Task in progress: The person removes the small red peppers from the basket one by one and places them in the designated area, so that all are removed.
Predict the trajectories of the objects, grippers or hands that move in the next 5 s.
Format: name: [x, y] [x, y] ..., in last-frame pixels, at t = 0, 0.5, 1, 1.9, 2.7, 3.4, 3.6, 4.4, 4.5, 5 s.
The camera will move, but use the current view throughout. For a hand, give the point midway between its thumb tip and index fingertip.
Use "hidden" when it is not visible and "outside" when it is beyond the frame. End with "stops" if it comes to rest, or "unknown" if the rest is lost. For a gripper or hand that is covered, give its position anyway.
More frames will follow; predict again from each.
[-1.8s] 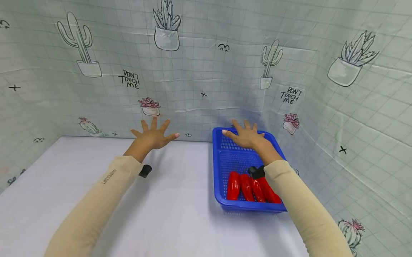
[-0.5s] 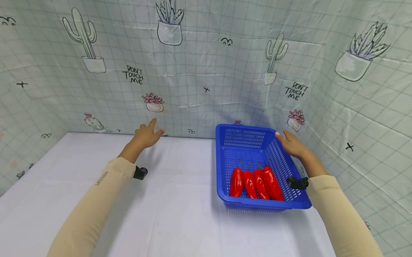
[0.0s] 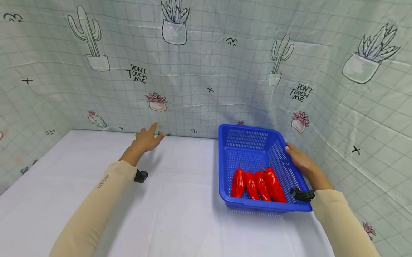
blue plastic basket: [259, 169] [253, 168] [222, 164] [208, 163] stops
small red pepper: [238, 183] [234, 183] [206, 178] [191, 178] [188, 178] [198, 166] [198, 159] [203, 150] [202, 150] [183, 137]
small red pepper: [251, 186] [247, 186] [218, 181] [201, 180] stops
small red pepper: [262, 186] [258, 186] [229, 181] [214, 180] stops
left hand: [162, 128] [166, 132] [168, 131] [202, 148] [207, 165] [208, 150] [209, 146] [209, 138] [208, 137] [187, 123]
right hand: [286, 144] [283, 146] [257, 142] [242, 139] stops

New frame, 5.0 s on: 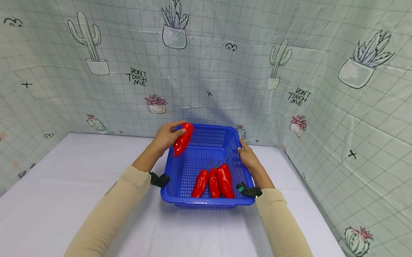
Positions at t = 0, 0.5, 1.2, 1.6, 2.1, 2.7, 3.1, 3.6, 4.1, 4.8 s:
small red pepper: [183, 140] [151, 150] [139, 167] [133, 167] [132, 167] [137, 167] stops
left hand: [187, 126] [155, 137] [145, 155] [141, 155] [139, 156] [145, 147] [173, 134] [204, 152] [207, 176] [205, 174]

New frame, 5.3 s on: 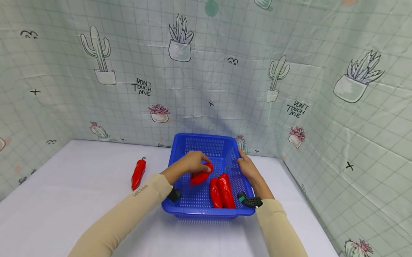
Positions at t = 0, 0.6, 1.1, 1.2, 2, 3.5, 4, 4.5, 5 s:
small red pepper: [202, 174] [202, 172] [187, 154] [181, 150] [133, 148] [125, 170] [128, 173] stops
left hand: [212, 167] [210, 164] [193, 144] [186, 140] [137, 137] [128, 163] [125, 161] [145, 145] [176, 139]

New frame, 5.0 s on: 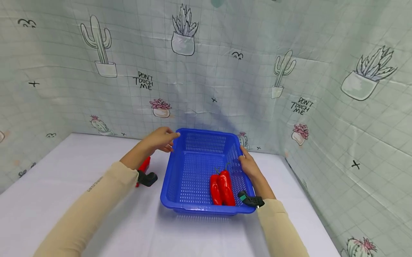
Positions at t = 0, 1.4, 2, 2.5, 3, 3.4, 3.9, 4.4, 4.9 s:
small red pepper: [215, 190] [215, 190] [215, 189] [216, 191] [214, 188] [214, 184] [217, 171] [206, 164] [201, 158]
left hand: [178, 135] [224, 170] [217, 165] [220, 174] [221, 176] [220, 174] [222, 161] [212, 153] [205, 146]

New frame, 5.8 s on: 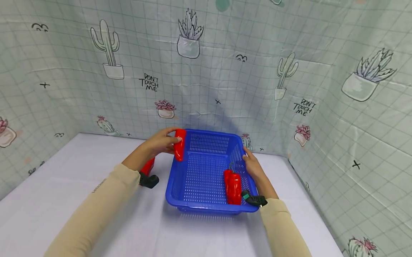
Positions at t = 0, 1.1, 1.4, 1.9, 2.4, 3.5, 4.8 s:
small red pepper: [180, 145] [139, 153] [131, 156] [128, 161] [131, 163] [126, 161] [126, 161]
left hand: [182, 134] [144, 142] [135, 146] [131, 154] [132, 158] [186, 131] [231, 175]

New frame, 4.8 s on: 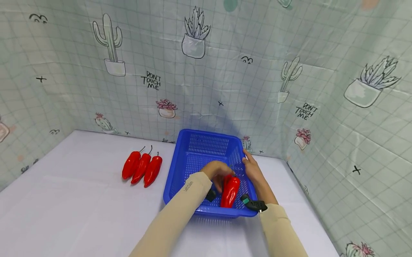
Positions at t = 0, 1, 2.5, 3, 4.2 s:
small red pepper: [227, 181] [232, 171] [214, 151] [201, 145] [135, 146]
left hand: [232, 177] [234, 168] [218, 140] [203, 134] [138, 134]

